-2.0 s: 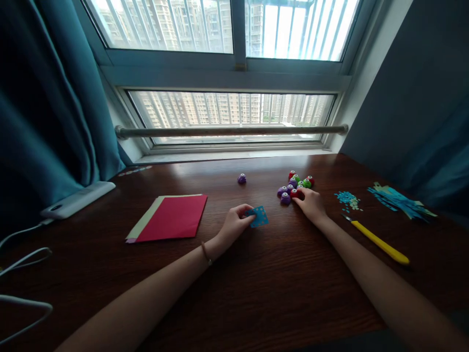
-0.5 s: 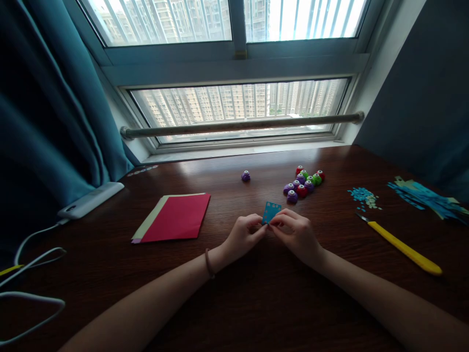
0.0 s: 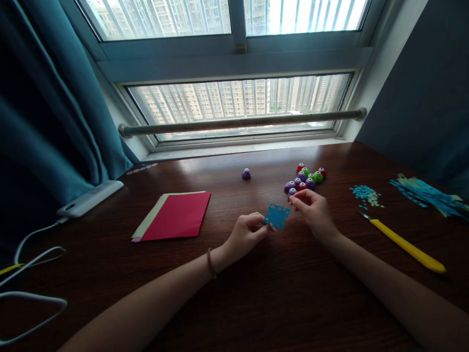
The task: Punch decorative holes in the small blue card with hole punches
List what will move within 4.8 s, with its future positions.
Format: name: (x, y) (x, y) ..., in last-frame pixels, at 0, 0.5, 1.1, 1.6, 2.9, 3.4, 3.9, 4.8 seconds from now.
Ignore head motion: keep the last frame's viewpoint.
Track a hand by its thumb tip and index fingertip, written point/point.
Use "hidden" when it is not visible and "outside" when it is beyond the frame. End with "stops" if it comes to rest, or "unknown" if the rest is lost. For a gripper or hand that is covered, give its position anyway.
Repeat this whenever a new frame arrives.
small blue card: (277, 216) (266, 208) (272, 211) (272, 221) (272, 225) (271, 219) (248, 200) (255, 209)
purple hole punch: (246, 174) (246, 174) (246, 174) (246, 174) (246, 174) (246, 174) (244, 174) (269, 204)
left hand: (272, 227)/(275, 231) (260, 215)/(263, 217) (267, 219)/(271, 222) (265, 214)/(271, 227) (271, 225)/(274, 226) (270, 216)/(276, 225) (252, 201)/(247, 202) (258, 208)/(254, 207)
right hand: (290, 197)/(292, 200) (346, 189)/(342, 189) (286, 202)/(282, 198) (279, 221)/(272, 218) (276, 222)/(275, 225) (281, 221)/(273, 222) (247, 175)/(253, 172) (274, 213)/(273, 200)

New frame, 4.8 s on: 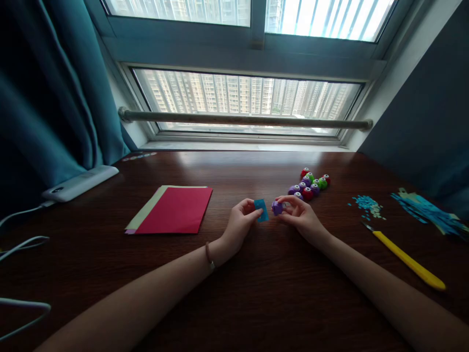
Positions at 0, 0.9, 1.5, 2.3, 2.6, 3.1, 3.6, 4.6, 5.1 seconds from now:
small blue card: (261, 210) (267, 214) (268, 220) (265, 224) (267, 226) (267, 227) (267, 227) (267, 230) (267, 231)
purple hole punch: (277, 207) (275, 215) (272, 217) (271, 221) (270, 221) (270, 221) (272, 223) (271, 226) (271, 227)
left hand: (265, 210)/(259, 209) (273, 216)/(266, 213) (269, 216)/(265, 220) (260, 227)/(270, 213) (264, 231)/(272, 217) (268, 232)/(272, 217) (266, 232)/(275, 210) (265, 227)/(266, 229) (269, 228)/(264, 231)
right hand: (280, 217)/(279, 203) (276, 221)/(275, 209) (275, 223)/(272, 213) (274, 227)/(269, 218) (275, 226)/(270, 218) (274, 226)/(269, 218) (285, 219)/(279, 202) (279, 232)/(269, 217) (279, 234)/(269, 217)

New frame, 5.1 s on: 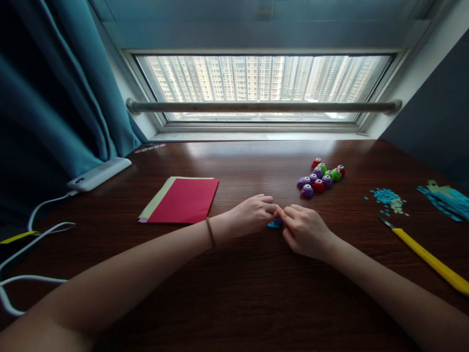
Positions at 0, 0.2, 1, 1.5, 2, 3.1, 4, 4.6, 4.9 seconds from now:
small blue card: (273, 224) (274, 224) (274, 224) (274, 224) (274, 220) (273, 211) (267, 201) stops
purple hole punch: (278, 220) (279, 220) hidden hidden (281, 218) (284, 206) (291, 206) (328, 178) (321, 190)
left hand: (276, 221)/(271, 223) (277, 221)/(271, 224) (269, 220)/(269, 223) (270, 221)/(271, 224) (272, 218)/(280, 214) (274, 211)/(271, 220) (267, 203)/(263, 207) (267, 200)/(262, 206) (266, 200)/(265, 203)
right hand: (287, 227)/(276, 210) (286, 227)/(276, 211) (273, 179)/(272, 182) (274, 184)/(272, 186) (275, 179)/(271, 183) (288, 213)/(284, 200) (298, 203)/(284, 198) (326, 182)/(330, 175) (319, 194)/(321, 188)

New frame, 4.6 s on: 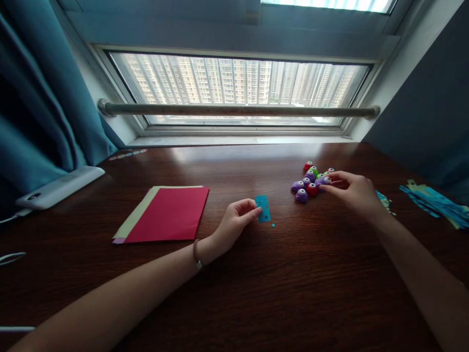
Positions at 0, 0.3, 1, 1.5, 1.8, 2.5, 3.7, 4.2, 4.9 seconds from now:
small blue card: (263, 208) (262, 207) (279, 232) (278, 222) (278, 223) (260, 206) (273, 216) (272, 214) (277, 221)
purple hole punch: (323, 183) (316, 195) stops
tiny blue paper cutout: (273, 226) (273, 226) (273, 226) (273, 226) (273, 226) (273, 226) hidden (275, 229) (387, 196)
left hand: (264, 210)/(258, 216) (262, 209)/(261, 213) (281, 238)/(275, 243) (273, 222)/(265, 231) (273, 223)/(265, 230) (260, 206)/(260, 206) (269, 227)/(270, 210) (274, 236)/(276, 231) (277, 243)/(280, 238)
right hand: (321, 187)/(324, 180) (314, 199)/(315, 193) (277, 251)/(285, 235) (289, 224)/(287, 222) (289, 224)/(287, 223) (289, 216)/(287, 217) (286, 223)/(284, 219) (285, 230)/(282, 223) (389, 198)/(388, 195)

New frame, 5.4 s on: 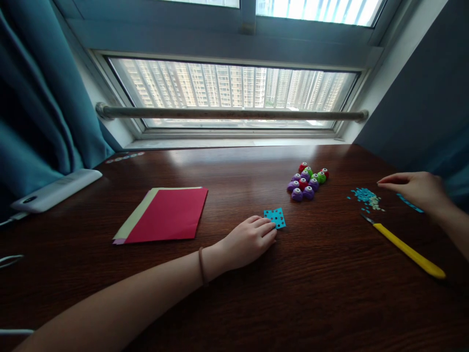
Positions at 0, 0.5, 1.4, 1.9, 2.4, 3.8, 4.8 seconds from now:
small blue card: (275, 219) (275, 219) (273, 218) (279, 218) (280, 222) (276, 221) (268, 237)
left hand: (276, 241)/(279, 237) (276, 241)/(276, 238) (278, 248)/(283, 236) (279, 288)/(288, 280) outside (268, 261)/(271, 226) (263, 244)/(259, 249)
right hand: (380, 186)/(383, 182) (367, 170)/(366, 168) (288, 225)/(277, 222) (294, 230)/(282, 226) (254, 319)/(240, 285) (278, 220)/(273, 211) (277, 255)/(268, 235)

